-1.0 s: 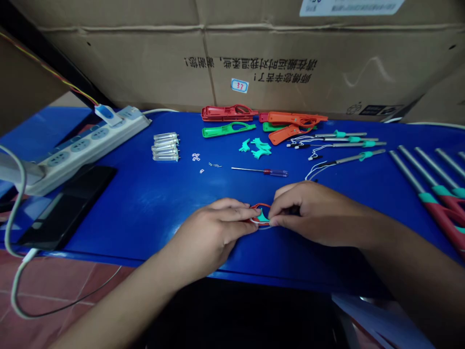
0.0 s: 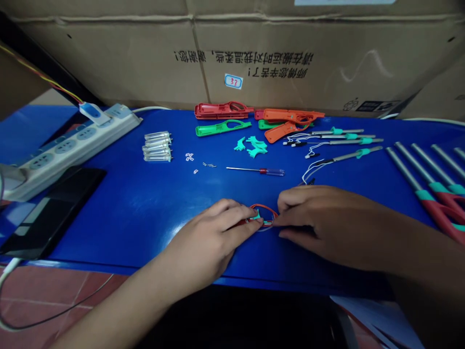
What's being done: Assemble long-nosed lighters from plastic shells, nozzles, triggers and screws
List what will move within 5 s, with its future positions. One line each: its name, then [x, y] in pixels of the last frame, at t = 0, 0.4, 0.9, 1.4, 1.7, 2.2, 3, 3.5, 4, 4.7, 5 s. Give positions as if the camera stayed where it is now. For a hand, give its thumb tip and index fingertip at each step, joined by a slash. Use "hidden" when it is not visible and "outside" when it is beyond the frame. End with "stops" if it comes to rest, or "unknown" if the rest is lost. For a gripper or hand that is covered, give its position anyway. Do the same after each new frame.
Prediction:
clear gas tank with white valve lever: hidden hidden hidden hidden hidden hidden [167, 158] [215, 148] [247, 183] stops
tiny pink adjuster ring: [195, 172] [195, 172] [195, 172] [195, 172] [195, 172] [195, 172] [228, 164] [258, 156] [261, 174] [262, 174] [260, 180]
left hand: [244, 235]/[266, 223] [243, 236]/[264, 222] [244, 233]/[265, 215] [246, 232]/[267, 218] [244, 231]/[264, 216] [178, 131]/[178, 131] [166, 161]/[169, 156] [219, 153]/[226, 146] [252, 188]/[264, 179] [251, 188]/[268, 180] [247, 185]/[263, 178]
right hand: [285, 230]/[277, 235] [288, 241]/[274, 231] [266, 219]/[269, 225] [268, 216]/[268, 226] [275, 204]/[274, 212] [282, 185]/[281, 191] [200, 171]/[201, 178] [259, 158]/[252, 160] [270, 173]/[260, 175] [268, 174]/[266, 176] [269, 183]/[260, 188]

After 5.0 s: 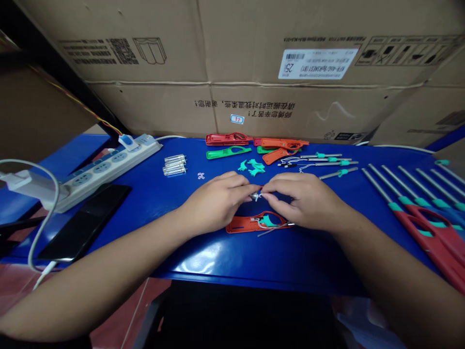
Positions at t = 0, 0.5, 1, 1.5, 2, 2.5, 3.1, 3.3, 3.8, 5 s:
clear gas tank with white valve lever: [253, 197] [253, 200] [253, 204] [254, 206] [252, 204] [252, 203] [243, 201] [242, 207] [246, 228] [247, 227]
left hand: [251, 197]/[263, 191] [250, 198]/[261, 195] [243, 199]/[259, 198] [242, 203]/[257, 200] [242, 202]/[259, 200] [249, 202]/[260, 201] [248, 204]/[254, 200] [248, 211]/[250, 211] [248, 232]/[251, 233] [248, 232]/[253, 232]
right hand: [267, 195]/[261, 199] [269, 200]/[264, 205] [266, 202]/[262, 207] [265, 205]/[263, 211] [263, 203]/[259, 208] [264, 201]/[260, 204] [272, 223]/[269, 224] [271, 232]/[271, 234] [271, 227]/[268, 229] [271, 227]/[270, 229]

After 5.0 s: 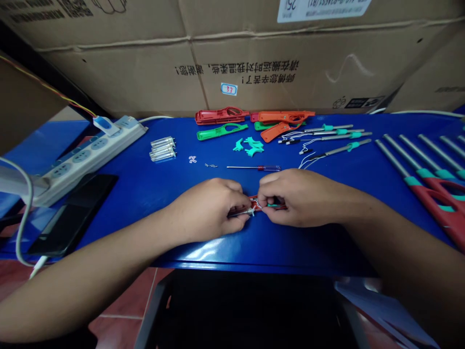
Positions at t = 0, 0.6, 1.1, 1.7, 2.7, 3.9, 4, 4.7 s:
clear gas tank with white valve lever: [243, 212] [245, 212] [245, 211] [245, 210] [247, 204] [240, 201] stops
left hand: [245, 217]/[250, 217] [246, 217]/[253, 216] [247, 216]/[252, 215] [249, 215]/[251, 216] [248, 207]/[254, 202] [247, 194]/[245, 193] stops
right hand: [271, 210]/[269, 213] [269, 210]/[265, 214] [267, 209]/[264, 215] [268, 208]/[263, 214] [301, 206]/[295, 203] [293, 207]/[294, 204] [286, 205]/[283, 198] [269, 204]/[255, 204]

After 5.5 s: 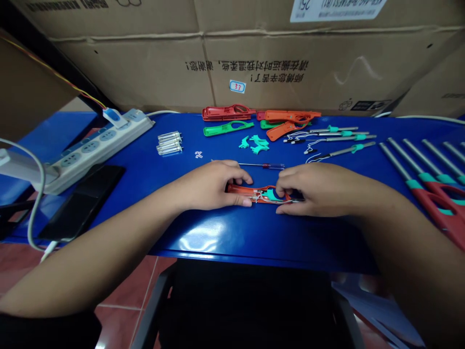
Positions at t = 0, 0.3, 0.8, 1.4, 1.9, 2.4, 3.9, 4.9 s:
left hand: [252, 205]/[254, 188] [254, 201]/[257, 194] [252, 200]/[254, 199] [250, 197]/[255, 197] [252, 200]/[254, 195] [252, 200]/[251, 197] [251, 203]/[253, 198] [246, 195]/[246, 190]
right hand: [280, 209]/[286, 201] [279, 206]/[284, 206] [276, 205]/[283, 209] [275, 198]/[277, 204] [268, 200]/[273, 199] [268, 200]/[274, 203] [270, 201]/[267, 201] [278, 197]/[266, 191]

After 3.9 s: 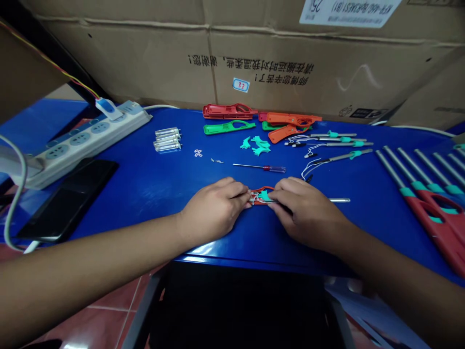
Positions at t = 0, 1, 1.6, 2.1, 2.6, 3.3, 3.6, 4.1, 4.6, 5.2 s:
clear gas tank with white valve lever: [251, 199] [244, 198] [244, 198] [240, 203] [242, 204] hidden hidden hidden hidden hidden
left hand: [252, 205]/[253, 200] [247, 197]/[247, 192] [247, 197]/[248, 193] [243, 200]/[245, 195] [251, 199]/[255, 189] [265, 210]/[268, 212] [264, 213]/[267, 214] [263, 212]/[265, 213] [261, 213]/[264, 213] [260, 214]/[263, 214]
right hand: [271, 203]/[267, 203] [280, 201]/[268, 194] [272, 205]/[257, 199] [298, 192]/[291, 192] [297, 214]/[287, 208] [288, 216]/[274, 215] [283, 211]/[276, 211] [283, 211]/[282, 214] [283, 210]/[277, 212] [281, 220]/[272, 212]

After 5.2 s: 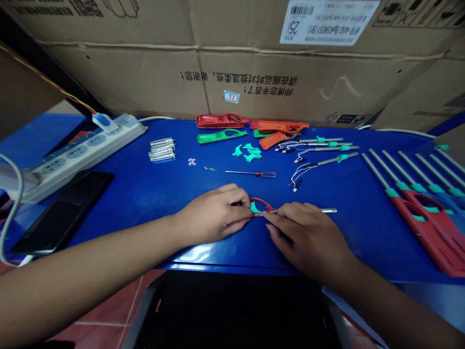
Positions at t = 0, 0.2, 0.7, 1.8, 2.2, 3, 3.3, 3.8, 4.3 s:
open orange lighter body with teal trigger and nozzle: [256, 207] [257, 209] [256, 208] [256, 208] [256, 207] [259, 209] [259, 212] [247, 219] [247, 219]
left hand: [251, 220]/[255, 219] [250, 220]/[254, 218] [250, 220]/[254, 219] [251, 219]/[255, 220] [251, 218]/[255, 220] [250, 219]/[256, 220] [248, 225]/[256, 223] [216, 154]/[219, 159] [210, 147]/[213, 153]
right hand: [272, 224]/[264, 217] [270, 225]/[265, 221] [268, 226]/[262, 217] [275, 217]/[271, 217] [272, 215]/[269, 216] [290, 213]/[279, 214] [302, 198]/[295, 192] [290, 143]/[279, 139] [291, 136]/[286, 118]

